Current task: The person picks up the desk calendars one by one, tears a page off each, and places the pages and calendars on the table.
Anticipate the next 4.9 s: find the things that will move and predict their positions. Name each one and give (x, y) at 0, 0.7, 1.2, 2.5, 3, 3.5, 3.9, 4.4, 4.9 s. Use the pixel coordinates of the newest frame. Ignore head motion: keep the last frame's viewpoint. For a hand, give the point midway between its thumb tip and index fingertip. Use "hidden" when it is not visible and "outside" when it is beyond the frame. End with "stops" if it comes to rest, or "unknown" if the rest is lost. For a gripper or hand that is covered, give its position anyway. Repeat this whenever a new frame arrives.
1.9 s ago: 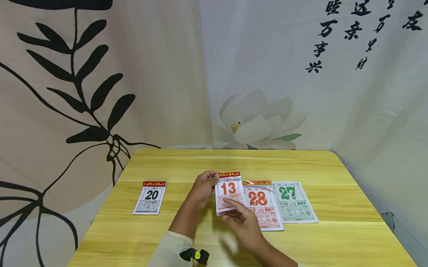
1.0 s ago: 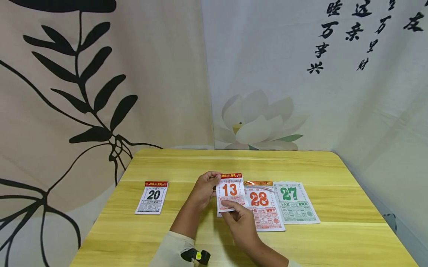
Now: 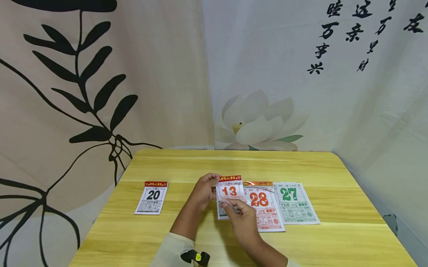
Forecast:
small tear-off calendar with red header (13, then 14): (230, 197) (228, 197) (228, 197) (227, 197) (221, 196) (221, 197) (219, 198) (213, 199) (208, 201)
calendar page with red 13: (231, 193) (232, 191) (235, 187) (239, 185) (243, 177) (245, 176) (245, 177) (239, 186) (234, 191)
left hand: (217, 177) (217, 178) (216, 179) (214, 179) (209, 177) (208, 178) (207, 178) (203, 179) (198, 180)
right hand: (218, 204) (225, 191) (230, 187) (237, 185) (244, 183) (245, 181) (243, 183) (234, 190) (226, 195)

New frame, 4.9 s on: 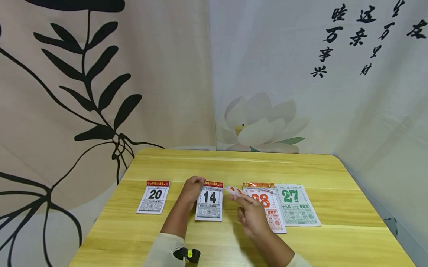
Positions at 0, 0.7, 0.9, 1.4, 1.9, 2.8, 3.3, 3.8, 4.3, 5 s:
calendar page with red 13: (236, 192) (231, 199) (231, 200) (232, 202) stops
left hand: (200, 180) (198, 182) (198, 183) (200, 184) (200, 185) (193, 181) (187, 179) (179, 177) (167, 175) (151, 177)
right hand: (229, 195) (222, 201) (221, 202) (220, 207) (221, 209) (221, 208) (219, 206) (219, 205) (222, 203) (225, 202)

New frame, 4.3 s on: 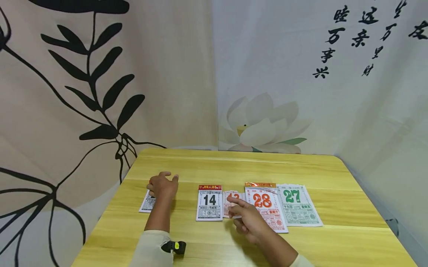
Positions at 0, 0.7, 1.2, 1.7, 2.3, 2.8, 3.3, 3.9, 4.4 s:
small tear-off calendar with red header (20, then 21): (148, 202) (148, 202) (162, 196) (164, 196) (166, 197) (168, 195) (173, 190) (189, 189) (203, 191)
calendar page with black 20: (148, 203) (148, 203) (162, 198) (164, 198) (166, 198) (168, 197) (173, 192) (189, 190) (203, 192)
left hand: (169, 175) (154, 176) (152, 178) (154, 179) (155, 177) (157, 175) (163, 170) (180, 166) (195, 166)

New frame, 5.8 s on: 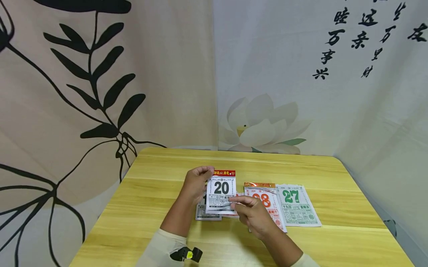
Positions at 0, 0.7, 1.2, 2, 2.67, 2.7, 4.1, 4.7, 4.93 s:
right hand: (226, 202) (228, 198) (226, 197) (216, 206) (213, 204) (212, 204) (216, 196) (222, 190) (224, 189)

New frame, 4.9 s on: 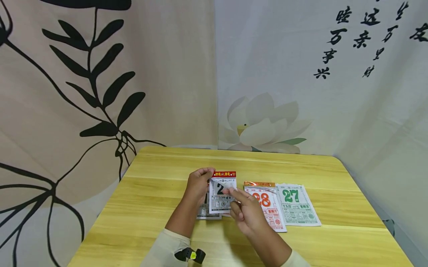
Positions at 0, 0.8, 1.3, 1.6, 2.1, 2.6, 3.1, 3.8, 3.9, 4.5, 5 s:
small tear-off calendar with red header (20, then 21): (222, 192) (220, 194) (218, 195) (215, 196) (209, 194) (199, 191) (186, 194) (172, 198) (170, 198) (165, 199) (165, 199)
calendar page with black 20: (226, 186) (231, 184) (232, 182) (235, 180) (249, 177) (238, 175) (219, 183) (202, 188) (200, 189) (188, 195) (185, 200)
left hand: (210, 170) (209, 171) (207, 171) (205, 172) (198, 171) (189, 169) (176, 172) (160, 177) (160, 177) (154, 177) (155, 179)
right hand: (224, 188) (232, 185) (237, 183) (241, 182) (247, 179) (237, 181) (220, 184) (195, 193) (192, 194) (179, 201) (176, 203)

